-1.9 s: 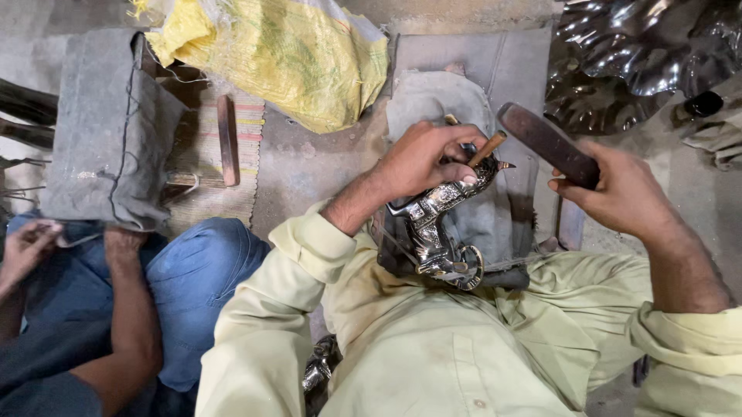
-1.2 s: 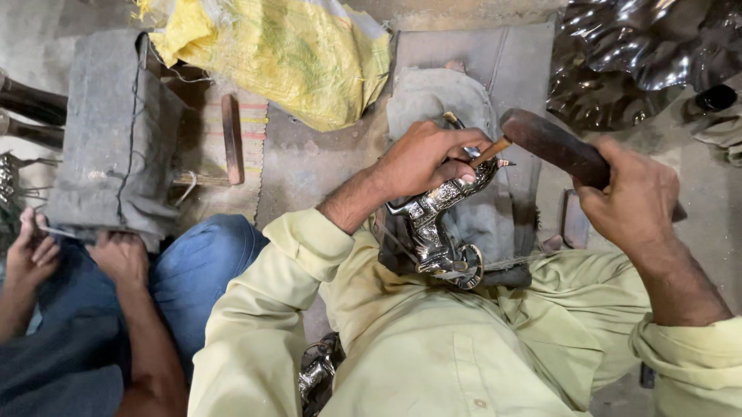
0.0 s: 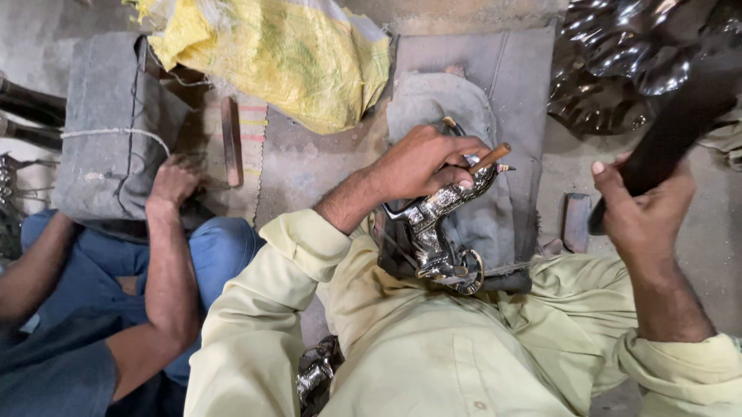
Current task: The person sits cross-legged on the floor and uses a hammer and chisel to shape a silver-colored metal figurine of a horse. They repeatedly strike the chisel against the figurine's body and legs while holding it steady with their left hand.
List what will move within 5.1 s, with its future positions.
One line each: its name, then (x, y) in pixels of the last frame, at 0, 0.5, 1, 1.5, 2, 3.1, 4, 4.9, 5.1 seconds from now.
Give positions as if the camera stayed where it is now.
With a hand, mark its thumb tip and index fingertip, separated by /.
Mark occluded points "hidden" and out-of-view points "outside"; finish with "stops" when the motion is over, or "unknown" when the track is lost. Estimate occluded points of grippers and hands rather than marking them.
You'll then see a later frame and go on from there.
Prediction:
dark wooden mallet stick: (659, 153) (575, 187) (561, 96) (563, 100) (571, 101) (583, 107) (590, 141) (600, 155) (600, 156)
small brown chisel: (488, 159) (427, 154) (434, 149) (442, 149) (446, 149) (451, 154) (452, 158) (471, 164) (473, 166)
left hand: (474, 185)/(487, 154) (439, 174)/(428, 147) (446, 168)/(432, 144) (453, 167)/(439, 142) (457, 169)/(445, 138) (458, 173)/(448, 142) (452, 178)/(450, 149) (458, 182)/(469, 154) (459, 183)/(473, 155)
right hand: (601, 162)/(618, 164) (557, 218)/(562, 196) (532, 111)/(558, 85) (562, 110)/(545, 87) (563, 116)/(551, 83) (588, 129)/(582, 101) (580, 163)/(585, 141) (611, 169)/(605, 135) (609, 161)/(605, 139)

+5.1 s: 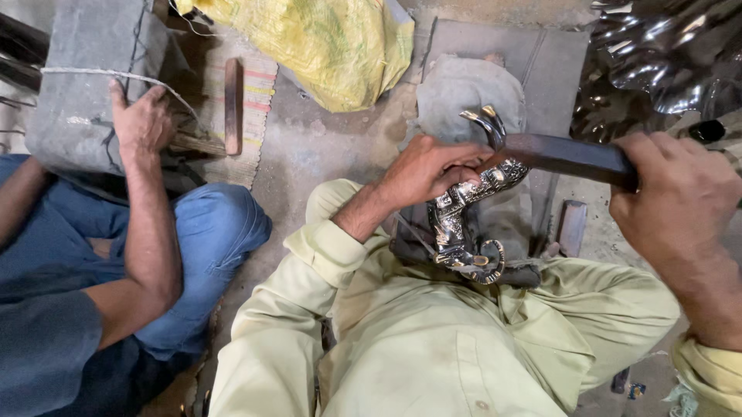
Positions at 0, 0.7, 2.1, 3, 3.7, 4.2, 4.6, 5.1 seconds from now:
dark wooden mallet stick: (614, 166) (615, 185) (613, 216) (557, 232) (570, 230) (570, 229) (574, 234) (579, 256)
small brown chisel: (489, 162) (484, 163) (439, 151) (442, 71) (376, 178) (388, 173) (372, 192) (377, 140)
engraved silver animal figurine: (457, 202) (457, 202) (501, 193) (467, 198) (470, 198) (468, 198) (471, 200) (475, 208)
light gray rag: (468, 102) (468, 102) (468, 102) (493, 111) stops
left hand: (473, 177)/(491, 151) (472, 178)/(487, 148) (447, 168)/(449, 154) (470, 102)/(447, 63) (395, 185)/(400, 173) (413, 187)/(388, 172) (395, 201)/(377, 189) (389, 164)/(387, 138)
right hand: (622, 171)/(623, 149) (612, 204)/(618, 173) (570, 229)/(580, 229) (518, 243)/(525, 238) (529, 237)/(538, 234) (530, 236)/(540, 232) (536, 241)/(545, 239) (559, 254)/(556, 248)

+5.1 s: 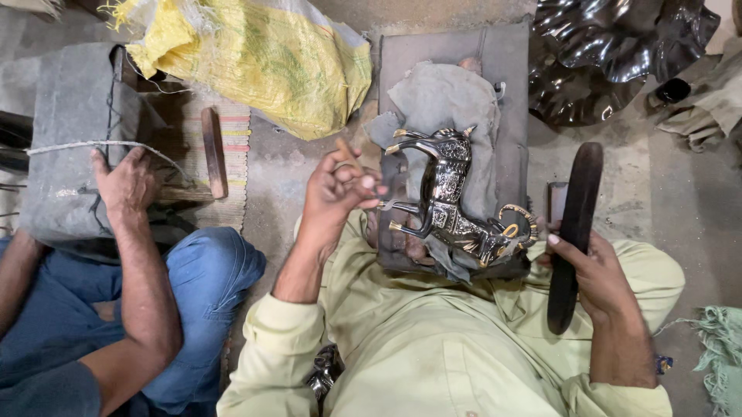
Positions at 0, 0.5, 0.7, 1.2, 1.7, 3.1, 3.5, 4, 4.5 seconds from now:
dark wooden mallet stick: (574, 235) (560, 254) (559, 254) (577, 246) (605, 228) (596, 215) (600, 217) (593, 225) (583, 225)
small brown chisel: (351, 159) (413, 149) (412, 149) (463, 170) (481, 184) (489, 187) (486, 187) (486, 189) (480, 184)
left hand: (366, 179)/(361, 155) (428, 172)/(422, 150) (430, 170)/(426, 147) (460, 190)/(474, 161) (463, 196)/(486, 174) (470, 201)/(487, 176) (468, 201)/(483, 179) (460, 200)/(485, 179) (467, 199)/(487, 175)
right hand: (554, 237)/(551, 231) (539, 255)/(534, 248) (538, 257)/(533, 250) (561, 255)/(553, 231) (571, 236)/(603, 212) (570, 228)/(602, 203) (583, 232)/(600, 206) (586, 234)/(612, 210) (582, 245)/(592, 206)

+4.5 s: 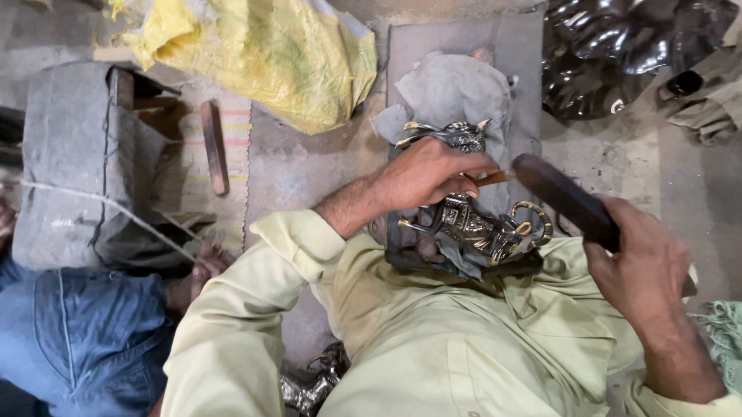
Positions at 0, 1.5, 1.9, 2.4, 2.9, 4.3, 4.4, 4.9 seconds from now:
dark wooden mallet stick: (594, 220) (587, 221) (570, 224) (555, 215) (568, 183) (579, 182) (588, 172) (554, 194)
small brown chisel: (490, 180) (497, 184) (479, 137) (500, 150) (496, 152) stops
left hand: (476, 195)/(497, 170) (479, 197)/(498, 173) (475, 161)/(481, 126) (482, 170)/(502, 140) (478, 175)/(495, 146) (478, 174)/(497, 142) (477, 176)/(498, 145) (479, 176)/(490, 147)
right hand: (592, 241)/(603, 202) (582, 242)/(593, 208) (546, 241)/(545, 219) (536, 231)/(537, 212) (552, 197)/(567, 175) (568, 191)/(584, 179) (570, 190)/(583, 169) (538, 213)/(546, 193)

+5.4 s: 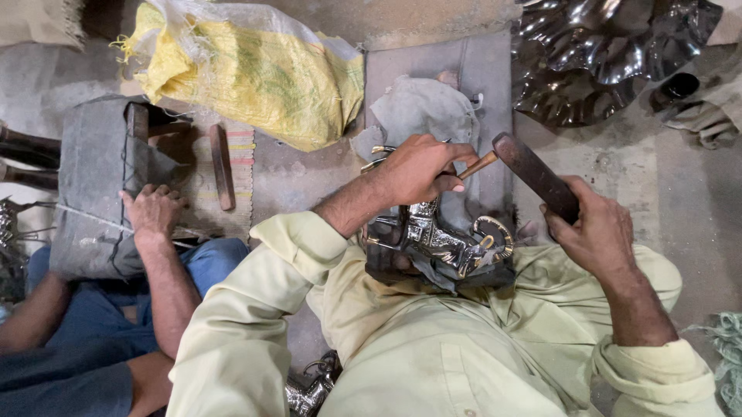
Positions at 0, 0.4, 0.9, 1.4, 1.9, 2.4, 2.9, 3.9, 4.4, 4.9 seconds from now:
dark wooden mallet stick: (554, 195) (556, 190) (559, 211) (561, 204) (548, 207) (562, 206) (534, 223) (545, 214) (552, 212) (537, 229)
small brown chisel: (477, 167) (477, 167) (472, 167) (479, 176) (480, 176) (478, 177) (477, 173) (476, 181) (474, 180) (476, 186)
left hand: (462, 188)/(471, 160) (462, 188)/(471, 162) (463, 191)/(473, 161) (460, 198)/(476, 172) (461, 197)/(475, 172) (458, 199)/(476, 174) (464, 194)/(475, 168) (457, 200)/(472, 174) (459, 201)/(473, 174) (462, 207)/(475, 179)
right hand: (547, 209)/(559, 184) (547, 207)/(559, 184) (553, 225)/(557, 194) (538, 222)/(555, 200) (538, 220)/(550, 207) (536, 222)/(553, 205) (534, 243)/(543, 212) (534, 226)/(551, 208) (541, 227)/(555, 207) (518, 247)/(523, 226)

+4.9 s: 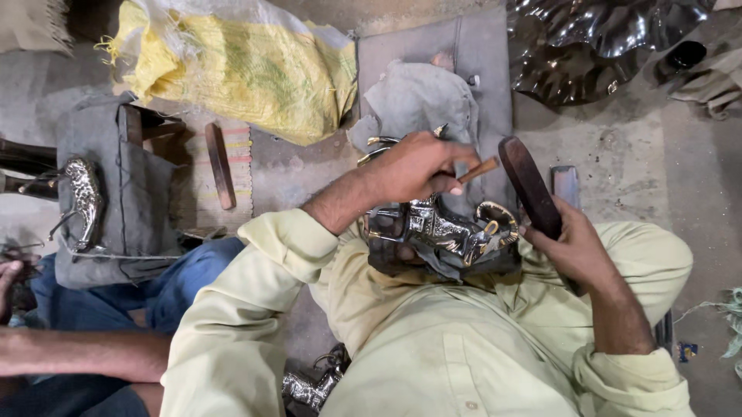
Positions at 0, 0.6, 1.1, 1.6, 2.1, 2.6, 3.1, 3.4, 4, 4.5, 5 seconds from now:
dark wooden mallet stick: (541, 212) (547, 212) (575, 205) (585, 198) (555, 228) (544, 225) (566, 161) (569, 140) (573, 126) (567, 136) (581, 120)
small brown chisel: (477, 171) (479, 175) (478, 176) (480, 174) (378, 123) (450, 135) (455, 134) (459, 132) stops
left hand: (463, 193)/(475, 164) (457, 194)/(478, 168) (456, 194)/(477, 168) (458, 195)/(477, 168) (389, 143)/(385, 117) (454, 155)/(452, 121) (456, 153)/(452, 124) (455, 152)/(450, 122) (457, 152)/(448, 124) (456, 150)/(452, 121) (455, 150)/(455, 120)
right hand: (523, 231)/(527, 209) (531, 228)/(546, 211) (536, 222)/(553, 205) (539, 217)/(556, 205) (529, 240)/(533, 224) (520, 236)/(523, 223) (544, 176)/(566, 161) (564, 155)/(572, 120) (563, 142)/(576, 108) (560, 150)/(568, 118) (552, 148)/(570, 119)

